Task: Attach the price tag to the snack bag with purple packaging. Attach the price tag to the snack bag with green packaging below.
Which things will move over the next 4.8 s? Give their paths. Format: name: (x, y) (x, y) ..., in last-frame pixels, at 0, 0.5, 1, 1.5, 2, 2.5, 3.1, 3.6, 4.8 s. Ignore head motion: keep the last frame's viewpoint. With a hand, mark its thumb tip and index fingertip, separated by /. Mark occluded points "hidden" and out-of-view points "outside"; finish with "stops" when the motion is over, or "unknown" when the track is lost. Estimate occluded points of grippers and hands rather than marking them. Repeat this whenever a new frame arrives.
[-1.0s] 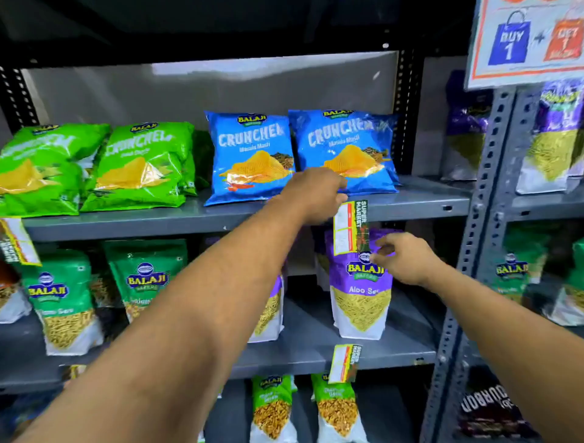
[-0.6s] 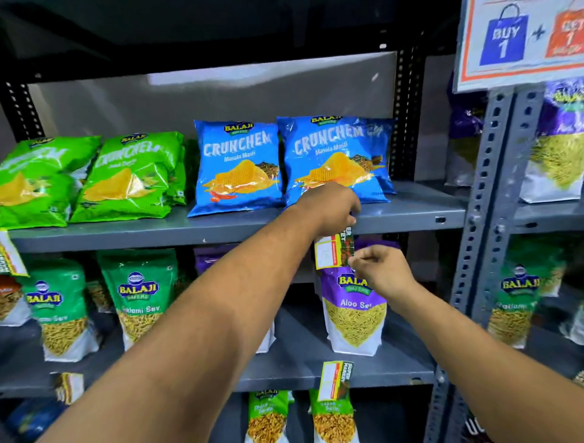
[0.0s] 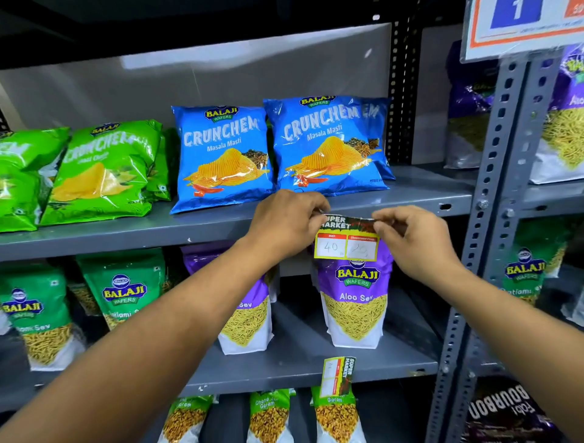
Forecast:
yellow supermarket price tag: (347, 238) (342, 229) stops
yellow supermarket price tag: (337, 376) (337, 376) (337, 376) (337, 376) (341, 377) (342, 387) (355, 385) (354, 382) (359, 389)
left hand: (326, 213)/(328, 209) (318, 207)/(316, 209) (322, 210)/(310, 200) (308, 313)/(302, 308) (349, 364)/(348, 356) (342, 364)/(343, 366) (332, 383)/(326, 393) (334, 378)/(322, 387) (195, 410)/(183, 386)
right hand: (376, 225)/(372, 219) (365, 208)/(366, 209) (363, 209)/(377, 191) (397, 340)/(399, 329) (353, 424)/(356, 414) (352, 402)/(357, 411) (374, 378)/(380, 382) (371, 370)/(379, 376) (295, 380)/(294, 350)

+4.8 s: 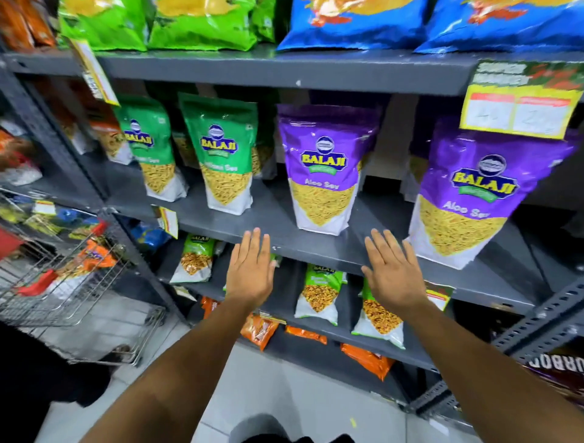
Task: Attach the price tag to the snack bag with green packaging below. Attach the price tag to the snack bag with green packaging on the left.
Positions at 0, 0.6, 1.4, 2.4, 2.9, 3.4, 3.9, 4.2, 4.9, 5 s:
yellow supermarket price tag: (166, 220) (166, 220) (150, 231) (148, 222) (135, 216) (116, 208) stops
yellow supermarket price tag: (93, 72) (93, 72) (93, 72) (93, 72) (93, 72) (89, 67) (93, 76) (91, 76) (79, 83) (78, 86)
left hand: (272, 261)/(263, 240) (156, 249)/(160, 252) (153, 235)/(151, 236) (149, 212)/(141, 223) (141, 197)/(138, 199) (102, 108)/(109, 102) (101, 99)/(100, 94) (99, 92)/(97, 89) (80, 92)/(82, 86) (73, 87)/(77, 79)
right hand: (367, 269)/(372, 243) (196, 233)/(190, 217) (159, 233)/(159, 235) (172, 221)/(180, 212) (159, 214)/(166, 203) (73, 79)/(70, 76) (68, 45)/(73, 38) (63, 46)/(67, 45) (60, 52)/(68, 56) (64, 52)/(75, 58)

